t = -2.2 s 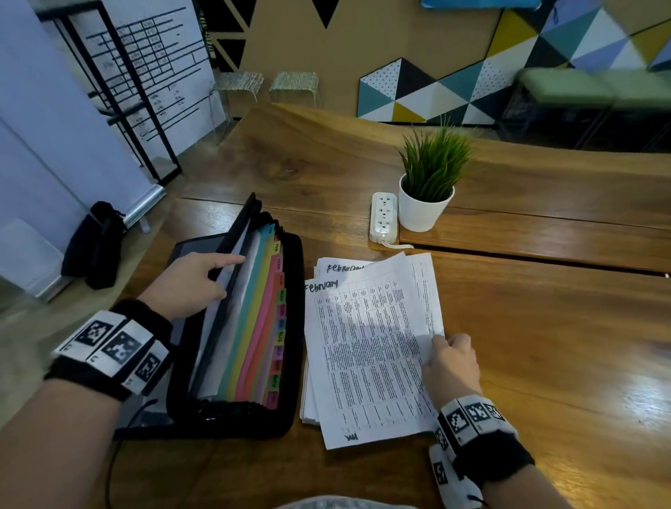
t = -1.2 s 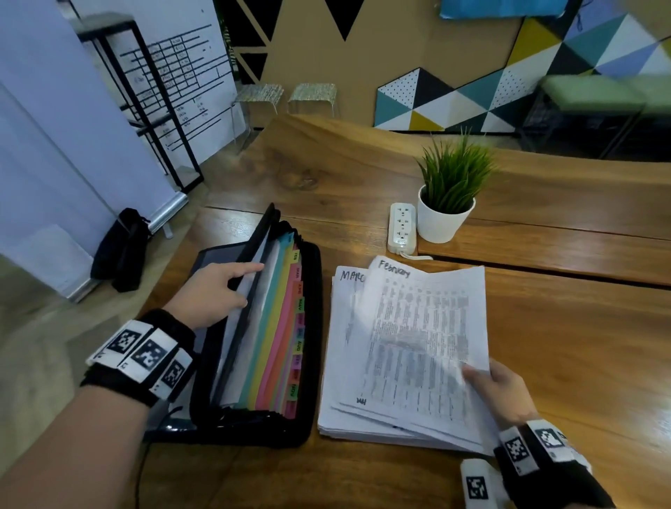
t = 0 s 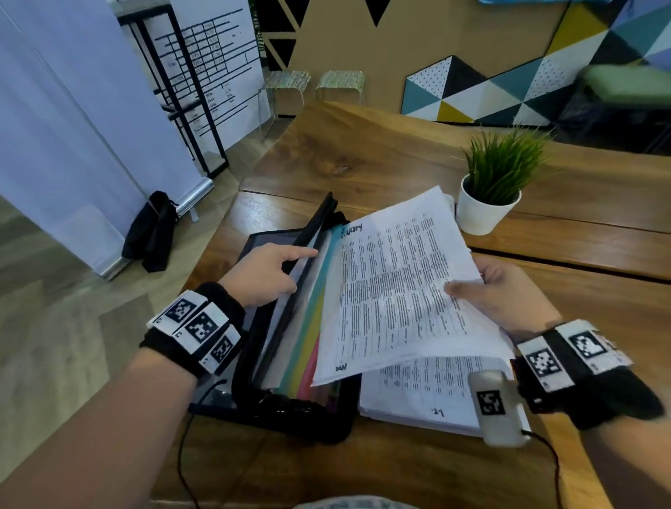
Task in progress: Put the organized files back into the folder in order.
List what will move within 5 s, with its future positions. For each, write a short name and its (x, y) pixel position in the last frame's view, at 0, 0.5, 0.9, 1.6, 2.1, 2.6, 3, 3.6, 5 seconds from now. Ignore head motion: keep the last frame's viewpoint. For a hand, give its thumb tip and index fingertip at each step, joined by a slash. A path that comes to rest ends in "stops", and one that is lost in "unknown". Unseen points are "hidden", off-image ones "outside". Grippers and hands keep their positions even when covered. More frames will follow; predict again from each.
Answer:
black accordion folder with colored dividers: (299, 325) (300, 327) (295, 324) (294, 326) (288, 324) (286, 325) (297, 325) (319, 322) (310, 317)
printed sheets labeled February: (396, 289) (397, 276) (384, 279) (383, 276) (376, 295) (374, 282) (346, 303) (321, 354) hidden
printed sheets labeled March: (425, 388) (425, 388) (425, 388) (425, 388) (425, 388) (425, 388) (425, 388) (425, 388) (466, 342)
left hand: (290, 284)/(320, 249) (287, 279)/(321, 246) (289, 278)/(321, 243) (292, 278)/(323, 245) (293, 281)/(323, 249) (290, 279)/(319, 246) (295, 277)/(323, 240) (297, 280)/(327, 241) (278, 276)/(302, 233)
right hand: (445, 288)/(434, 273) (439, 274)/(431, 259) (426, 276)/(414, 252) (421, 272)/(412, 254) (409, 317)/(406, 319) (400, 317)/(399, 316) (349, 344)/(346, 324) (327, 322)/(324, 324) (533, 355)/(527, 360)

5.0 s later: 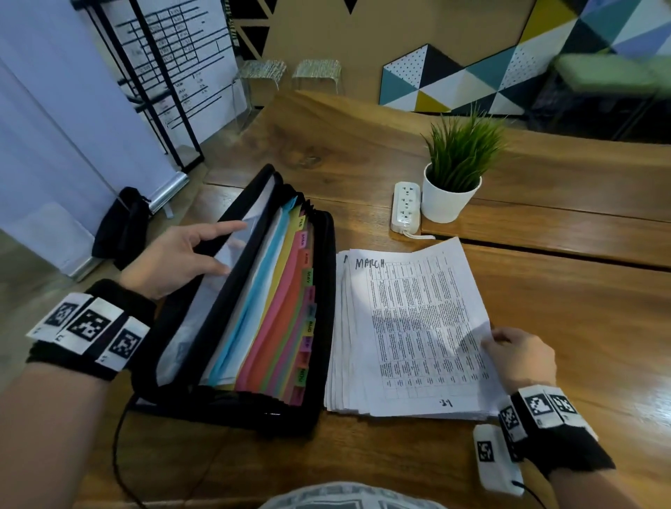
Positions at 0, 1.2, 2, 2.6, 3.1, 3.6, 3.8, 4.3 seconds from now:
black accordion folder with colored dividers: (262, 310) (257, 299) (256, 303) (250, 304) (257, 298) (275, 293) (273, 295) (259, 290)
printed sheets labeled March: (419, 327) (462, 259) (398, 296) (330, 268) (303, 273) (277, 342) (271, 345) hidden
printed sheets labeled April: hidden (395, 319) (395, 319) (395, 319) (395, 319) (395, 319) (395, 319) (419, 331)
left hand: (228, 269)/(250, 224) (227, 260)/(249, 214) (232, 264)/(256, 217) (239, 265)/(264, 219) (238, 259)/(261, 214) (248, 258)/(268, 211) (246, 260)/(265, 211) (222, 248)/(239, 199)
right hand: (488, 338)/(483, 343) (533, 288)/(524, 275) (473, 310)/(459, 299) (384, 278)/(385, 292) (343, 278)/(342, 290) (297, 315)/(295, 323) (289, 326)/(297, 341) (448, 360)/(490, 343)

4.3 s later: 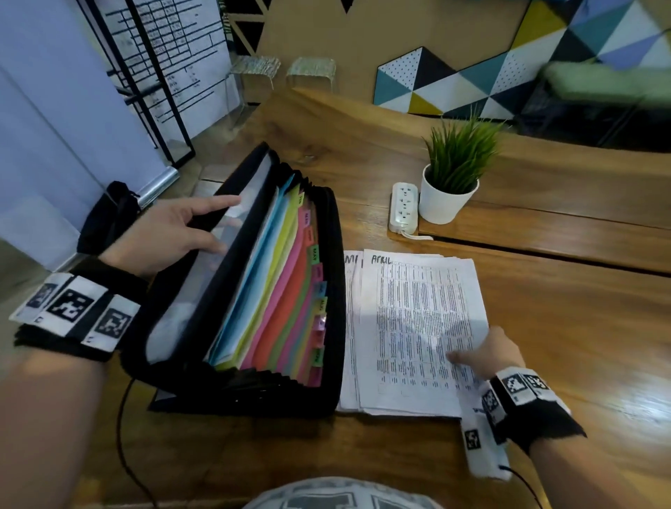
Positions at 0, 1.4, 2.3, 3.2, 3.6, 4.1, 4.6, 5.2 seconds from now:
black accordion folder with colored dividers: (262, 289) (279, 295) (265, 292) (265, 299) (264, 300) (261, 298) (255, 295) (269, 298)
printed sheets labeled April: (419, 331) (419, 335) (445, 326) (444, 296) (417, 351) (364, 273) (349, 274) (320, 294)
left hand: (225, 246)/(244, 196) (244, 252)/(266, 208) (230, 253)/(253, 206) (235, 258)/(261, 211) (238, 259)/(261, 213) (238, 259)/(263, 215) (234, 253)/(261, 208) (246, 254)/(271, 208)
right hand: (446, 359)/(486, 342) (462, 354)/(477, 346) (478, 348)/(481, 334) (511, 327)/(481, 288) (480, 363)/(448, 319) (408, 290)/(403, 249) (399, 274)/(385, 239) (333, 307)/(333, 272)

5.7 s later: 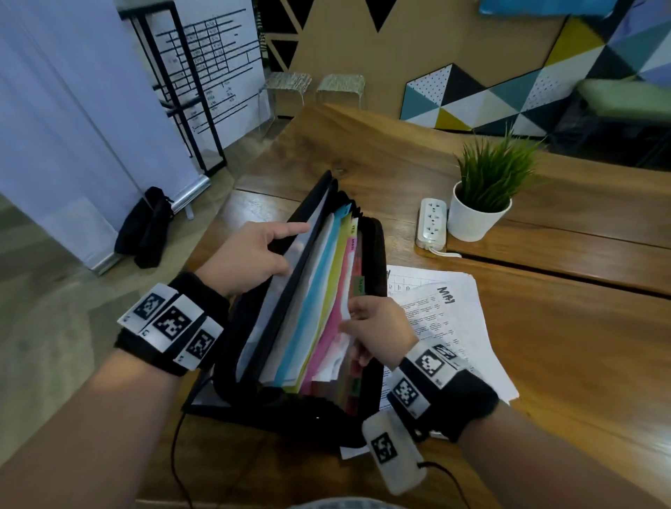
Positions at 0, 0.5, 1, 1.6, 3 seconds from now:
printed sheets labeled May: (440, 325) (440, 325) (433, 368) (432, 347) (423, 352)
left hand: (287, 270)/(312, 225) (274, 262)/(294, 214) (278, 261)/(300, 216) (275, 265)/(302, 221) (285, 267)/(313, 221)
right hand: (345, 327)/(347, 330) (410, 323)/(420, 337) (449, 389)/(532, 361) (483, 310)/(467, 300) (448, 331)/(467, 289)

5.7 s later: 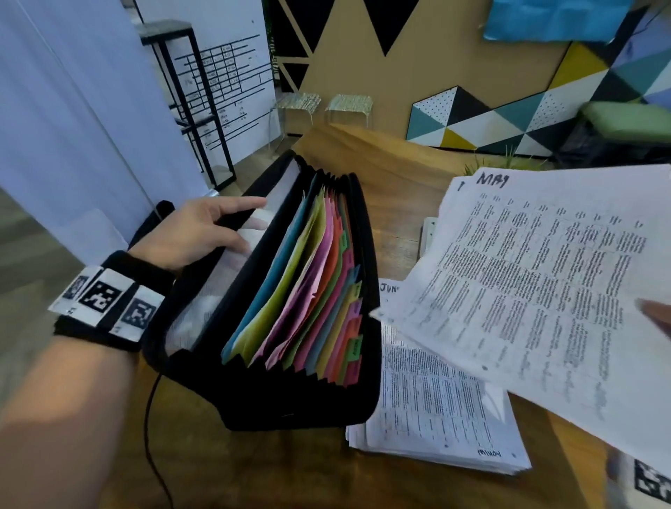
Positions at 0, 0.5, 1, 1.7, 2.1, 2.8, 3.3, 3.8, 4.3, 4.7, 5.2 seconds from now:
black accordion folder with colored dividers: (288, 294) (316, 303) (316, 305) (265, 341) (313, 295) (296, 281) (313, 278) hidden hidden hidden hidden
printed sheets labeled May: (540, 289) (522, 317) (490, 368) (394, 324) (480, 343) (467, 378) (469, 371) hidden hidden hidden hidden
left hand: (250, 251)/(272, 203) (283, 251)/(309, 207) (284, 253)/(311, 211) (333, 253)/(329, 259) (272, 228)/(288, 212) (252, 228)/(273, 207) (255, 224)/(328, 212) unknown

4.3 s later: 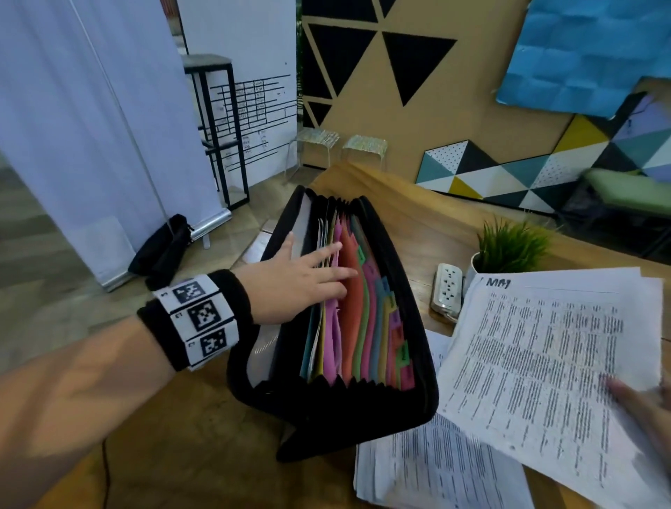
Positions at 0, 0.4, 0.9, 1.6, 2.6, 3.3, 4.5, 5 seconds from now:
black accordion folder with colored dividers: hidden hidden hidden hidden (317, 373) (335, 367) (358, 373) (365, 400)
printed sheets labeled May: hidden hidden hidden hidden (392, 317) (370, 365) hidden hidden

